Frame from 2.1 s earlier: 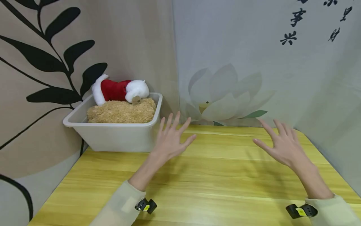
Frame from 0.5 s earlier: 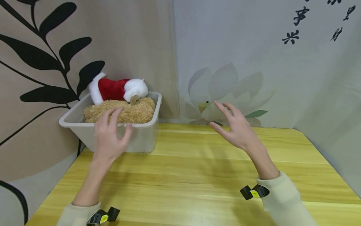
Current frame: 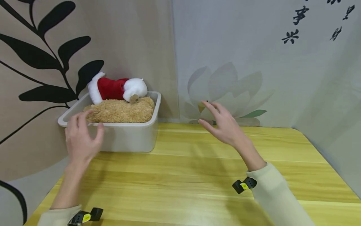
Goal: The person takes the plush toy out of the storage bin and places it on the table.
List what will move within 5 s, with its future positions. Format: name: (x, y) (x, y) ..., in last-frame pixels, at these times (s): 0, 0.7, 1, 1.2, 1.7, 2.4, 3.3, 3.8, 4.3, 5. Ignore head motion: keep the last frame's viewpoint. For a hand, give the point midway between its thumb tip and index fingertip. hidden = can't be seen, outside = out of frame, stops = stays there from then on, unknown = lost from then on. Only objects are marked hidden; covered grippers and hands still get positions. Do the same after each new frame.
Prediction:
white plastic storage bin: (113, 127) (113, 127) (112, 127) (110, 127) (110, 126) (126, 129) stops
left hand: (93, 117) (86, 122) (88, 124) (88, 124) (89, 125) (102, 127) (101, 125) stops
right hand: (197, 112) (172, 105) (162, 105) (153, 106) (139, 110) (143, 113) (149, 119) (145, 109) (138, 101) (145, 108)

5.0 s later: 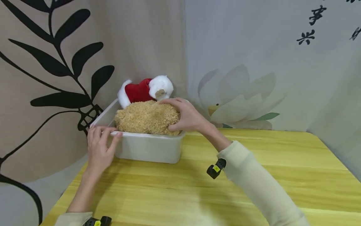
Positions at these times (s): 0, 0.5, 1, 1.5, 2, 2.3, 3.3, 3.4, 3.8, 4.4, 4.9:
tan teddy bear: (148, 117) (149, 106) (154, 100) (170, 74) (198, 55) (220, 59) (224, 120) (222, 121) (220, 122) (216, 123) (214, 127)
left hand: (116, 132) (115, 133) (116, 134) (116, 133) (116, 133) (116, 133) (113, 132) (113, 132) (110, 132) (107, 134) (107, 134)
right hand: (161, 114) (161, 96) (167, 80) (192, 49) (222, 26) (237, 30) (222, 88) (219, 88) (216, 96) (212, 97) (213, 102)

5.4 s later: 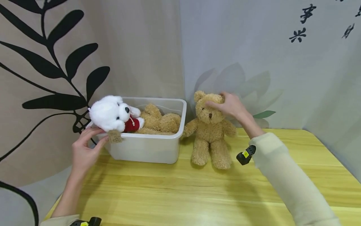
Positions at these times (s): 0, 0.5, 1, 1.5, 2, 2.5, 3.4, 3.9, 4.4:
white plush dog in red sweater: (116, 116) (116, 116) (116, 116) (112, 116) (112, 120) (119, 121) (152, 99) (174, 83) (211, 65)
right hand: (210, 97) (195, 85) (150, 98) (110, 109) (108, 119) (116, 120) (151, 94) (178, 70) (217, 46)

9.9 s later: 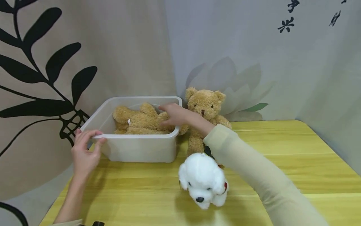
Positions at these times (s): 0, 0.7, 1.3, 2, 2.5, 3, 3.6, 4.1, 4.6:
tan teddy bear: (144, 119) (144, 119) (143, 119) (142, 118) (144, 115) (143, 115) (140, 107) (151, 101) (151, 111)
right hand: (155, 116) (158, 122) (164, 127) (161, 127) (160, 121) (161, 122) (156, 103) (170, 84) (169, 103)

